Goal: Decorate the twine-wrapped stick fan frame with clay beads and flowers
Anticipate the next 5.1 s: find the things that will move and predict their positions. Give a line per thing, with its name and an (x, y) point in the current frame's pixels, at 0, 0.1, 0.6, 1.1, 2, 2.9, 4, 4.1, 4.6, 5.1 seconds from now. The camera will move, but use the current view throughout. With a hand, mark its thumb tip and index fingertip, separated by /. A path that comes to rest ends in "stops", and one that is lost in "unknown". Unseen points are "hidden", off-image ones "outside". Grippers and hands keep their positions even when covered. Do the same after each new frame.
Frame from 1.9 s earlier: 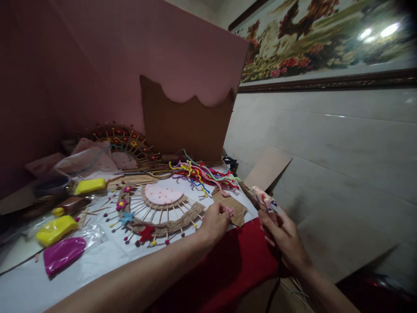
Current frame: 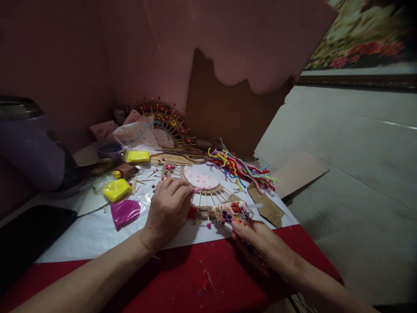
floral-patterned hot glue gun: (235, 216) (235, 215) (236, 214) (249, 212) (274, 217) (281, 223) stops
small pink star decoration: (197, 190) (197, 190) (197, 190) (198, 190) (196, 189) (220, 204) (212, 213) stops
left hand: (192, 193)/(195, 193) (192, 193)/(195, 193) (192, 193)/(195, 193) (192, 193)/(196, 194) (192, 193)/(196, 192) (205, 209)/(216, 208) (200, 210)/(209, 212) (201, 210)/(211, 213) (203, 214)/(214, 214) (203, 214)/(212, 216)
right hand: (231, 221)/(238, 244) (231, 220)/(239, 245) (231, 219)/(235, 239) (245, 215)/(239, 232) (283, 227)/(278, 215) (221, 204)/(221, 202) (214, 209)/(211, 213) stops

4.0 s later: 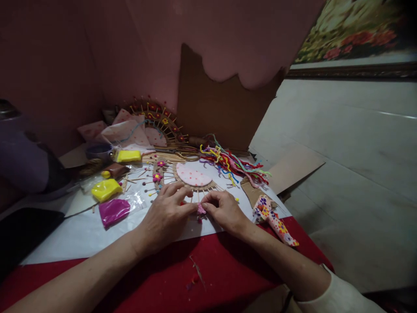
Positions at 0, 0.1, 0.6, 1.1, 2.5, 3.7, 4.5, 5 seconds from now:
left hand: (189, 206)/(198, 208) (191, 207)/(201, 209) (193, 210)/(204, 210) (193, 211)/(203, 212) (167, 192)/(184, 189) (167, 193)/(184, 190) (170, 195)/(186, 193) (173, 194)/(187, 195)
right hand: (205, 205)/(201, 209) (205, 205)/(201, 209) (206, 205)/(202, 208) (207, 205)/(202, 207) (208, 216)/(197, 208) (207, 217)/(196, 206) (209, 216)/(199, 200) (208, 219)/(196, 202)

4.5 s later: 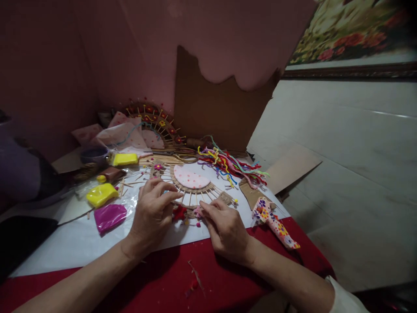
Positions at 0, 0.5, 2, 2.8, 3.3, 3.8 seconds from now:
small pink star decoration: (198, 211) (196, 211) (199, 201) (199, 201) (197, 209) (198, 211)
twine-wrapped stick fan frame: (190, 196) (190, 196) (196, 190) (195, 189) (193, 195) (190, 195)
left hand: (167, 199)/(183, 197) (170, 199)/(184, 199) (187, 211)/(202, 209) (185, 210)/(202, 207) (176, 203)/(192, 197) (149, 173)/(144, 175)
right hand: (207, 220)/(197, 204) (207, 223)/(194, 206) (217, 204)/(209, 196) (217, 204)/(208, 195) (216, 209)/(206, 200) (219, 202)/(214, 196)

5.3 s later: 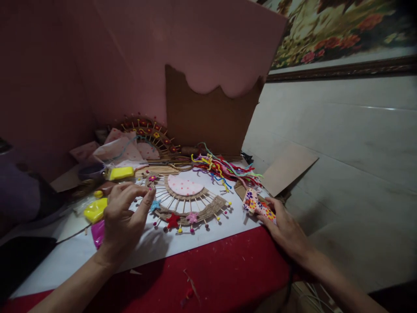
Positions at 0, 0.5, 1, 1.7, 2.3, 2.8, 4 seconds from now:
floral-patterned hot glue gun: (258, 207) (248, 204) (253, 208) stops
yellow clay lump in clear bag: (96, 210) (96, 210) hidden hidden (188, 216) (183, 220) (189, 207)
right hand: (261, 211)/(262, 199) (252, 196)/(252, 190) (202, 199)/(206, 209) (208, 201)/(208, 209) (209, 206)/(207, 218) (206, 212)/(205, 223) (204, 227)/(199, 233)

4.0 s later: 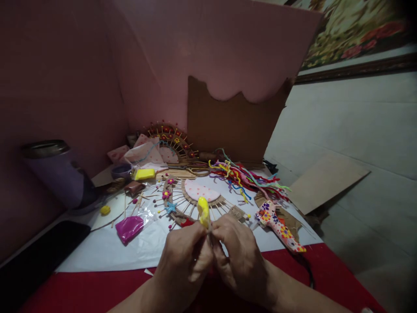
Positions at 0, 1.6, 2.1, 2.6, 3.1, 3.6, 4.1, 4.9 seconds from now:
yellow clay lump in clear bag: (204, 214) (189, 227) (131, 231) (189, 254) (190, 256) (194, 265) (194, 261) (197, 269)
left hand: (205, 239)/(205, 256) (195, 215)/(195, 210) (152, 206)/(144, 209) (197, 227)/(195, 233) (198, 231)/(195, 236) (198, 240)/(200, 238) (200, 237)/(201, 239) (201, 237)/(199, 244)
right hand: (218, 238)/(214, 244) (212, 226)/(202, 220) (211, 230)/(203, 228) (202, 231)/(204, 238) (201, 233)/(204, 237) (201, 233)/(204, 238) (202, 237)/(205, 239) (202, 238)/(207, 245)

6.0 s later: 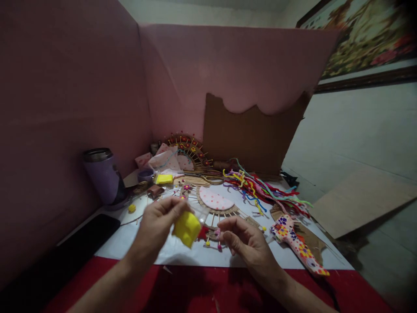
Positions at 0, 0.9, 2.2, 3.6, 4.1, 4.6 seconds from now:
yellow clay lump in clear bag: (187, 228) (145, 197) stops
left hand: (192, 205)/(190, 213) (135, 207)/(137, 210) (148, 190)/(147, 191) (151, 202)/(156, 204) (156, 199)/(158, 204) (146, 195)/(147, 197)
right hand: (222, 233)/(219, 231) (221, 235)/(221, 248) (230, 226)/(228, 236) (227, 232)/(225, 240) stops

